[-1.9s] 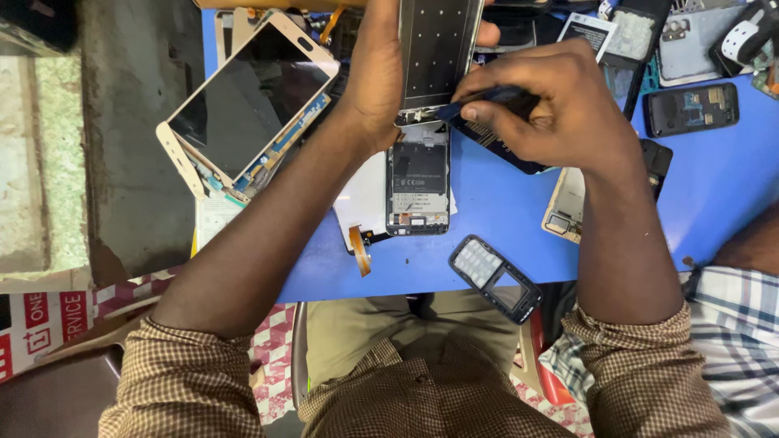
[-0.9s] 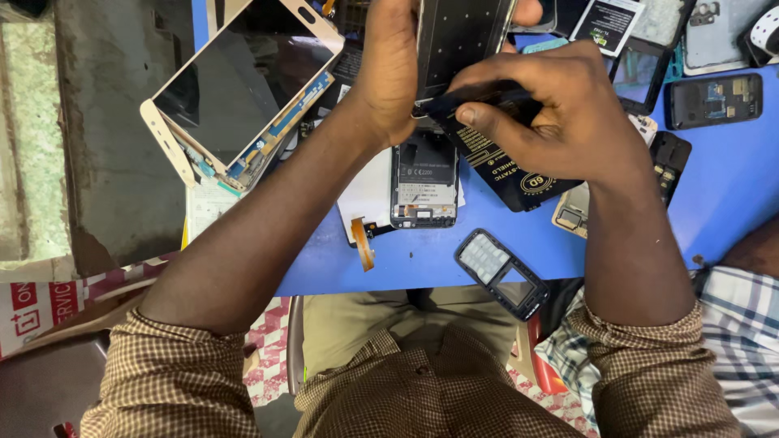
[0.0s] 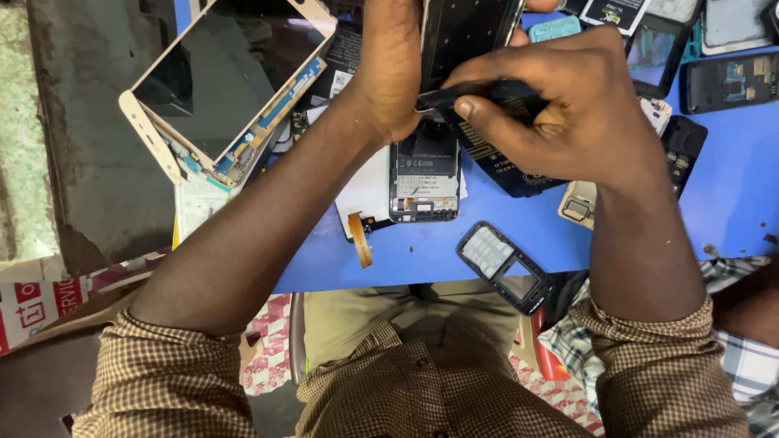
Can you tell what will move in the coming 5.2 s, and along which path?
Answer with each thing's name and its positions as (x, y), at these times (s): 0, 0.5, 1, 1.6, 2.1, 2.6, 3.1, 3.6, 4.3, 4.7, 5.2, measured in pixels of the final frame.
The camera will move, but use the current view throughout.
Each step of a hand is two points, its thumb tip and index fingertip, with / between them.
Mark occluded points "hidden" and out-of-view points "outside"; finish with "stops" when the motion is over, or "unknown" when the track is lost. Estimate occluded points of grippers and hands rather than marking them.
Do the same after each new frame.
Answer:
phone frame with dotted black panel: (469, 28) (474, 35) (474, 39) (472, 33) (475, 35) (482, 42) (481, 39) (511, 23) (496, 29) (457, 27) (454, 33)
black plastic sheet with gold lettering: (504, 136) (500, 139) (501, 152) (504, 148) (500, 148) (511, 153) (517, 156) (515, 143) (507, 148) (495, 145) (506, 140)
left hand: outside outside/(497, 17) outside/(500, 23) outside/(495, 28) outside/(496, 31) (490, 6)/(505, 51) (492, 0)/(514, 53) outside/(528, 39) outside/(515, 29) outside/(488, 16) outside/(488, 18)
right hand: (462, 103)/(458, 78) (455, 113)/(460, 90) (463, 108)/(454, 92) (463, 93)/(459, 82) (454, 103)/(447, 89) (457, 114)/(439, 101) (456, 125)/(442, 108) (466, 99)/(460, 77) (447, 110)/(449, 96) (445, 103)/(454, 95) (460, 92)/(473, 84)

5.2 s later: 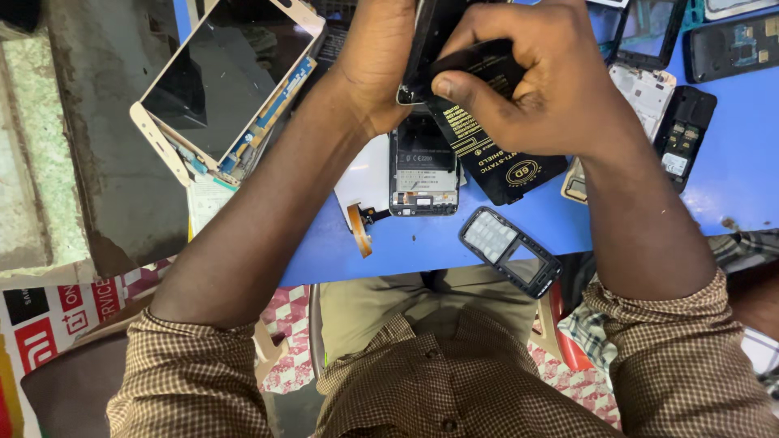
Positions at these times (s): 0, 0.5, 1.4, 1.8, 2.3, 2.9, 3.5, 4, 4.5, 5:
phone frame with dotted black panel: (438, 24) (436, 33) outside outside outside (427, 12) (431, 23) stops
black plastic sheet with gold lettering: (493, 128) (499, 118) (512, 135) (552, 41) (524, 70) (509, 71) (510, 81) (510, 81) (512, 78) (500, 87)
left hand: outside/(471, 6) outside outside outside outside outside outside outside stops
right hand: (444, 82)/(456, 74) (453, 75)/(464, 67) (472, 105)/(478, 86) outside (495, 38)/(494, 23) (492, 39)/(475, 32) (506, 34)/(495, 37) (508, 42)/(492, 46) (516, 39)/(492, 41) (504, 52)/(478, 53)

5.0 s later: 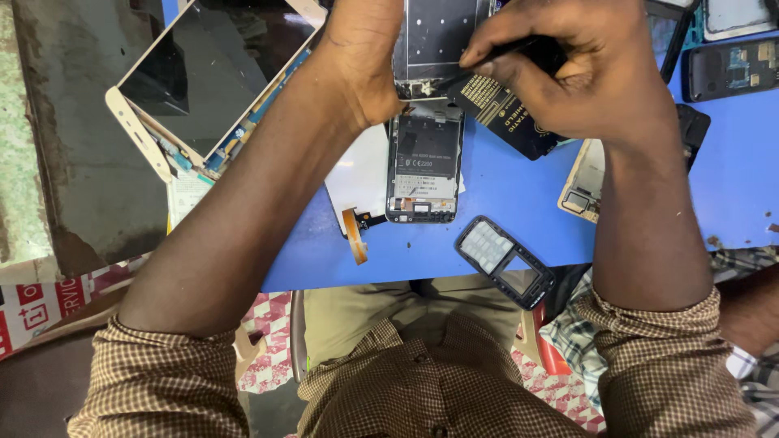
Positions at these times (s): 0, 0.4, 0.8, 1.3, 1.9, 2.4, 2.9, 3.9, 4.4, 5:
phone frame with dotted black panel: (438, 27) (445, 28) (443, 27) (436, 23) (428, 17) (420, 10) (417, 6) (432, 4) stops
black plastic sheet with gold lettering: (505, 95) (497, 100) (500, 102) (493, 97) (487, 89) (477, 80) (469, 77) (473, 70) (487, 67) (465, 81)
left hand: outside outside/(497, 6) outside/(480, 5) outside outside outside outside unknown
right hand: (511, 60)/(487, 59) (486, 67)/(475, 59) (481, 59)/(469, 58) (476, 48)/(473, 47) (476, 31)/(480, 20) (472, 18)/(478, 17) (463, 17)/(478, 9) (503, 19)/(484, 21) (519, 13)/(498, 15) (505, 30)/(477, 25)

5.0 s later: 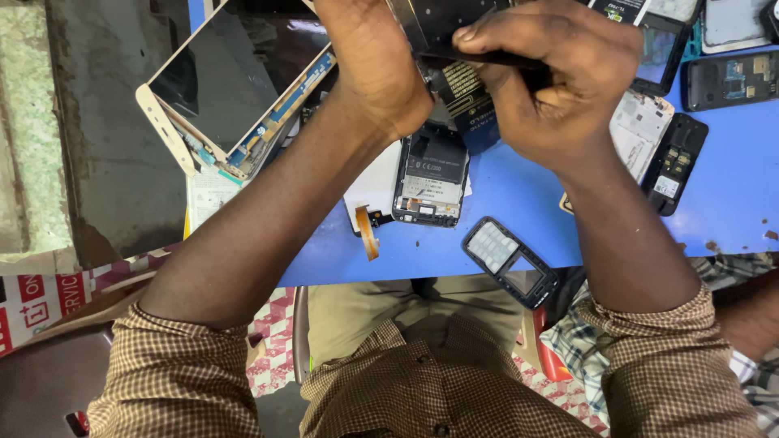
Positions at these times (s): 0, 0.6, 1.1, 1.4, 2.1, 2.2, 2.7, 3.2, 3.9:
phone frame with dotted black panel: (443, 19) (440, 22) (437, 13) (435, 7) outside outside (446, 10) (447, 26) (454, 26)
black plastic sheet with gold lettering: (471, 90) (490, 95) (483, 100) (472, 106) (542, 84) (537, 94) (519, 100) (515, 115) (503, 128)
right hand: (509, 44)/(484, 38) (475, 67)/(486, 53) (471, 64)/(479, 58) (475, 66)/(480, 58) (522, 33)/(530, 15) (514, 46)/(518, 25) (496, 57)/(494, 42) (481, 80)/(474, 68) (476, 71)/(465, 69)

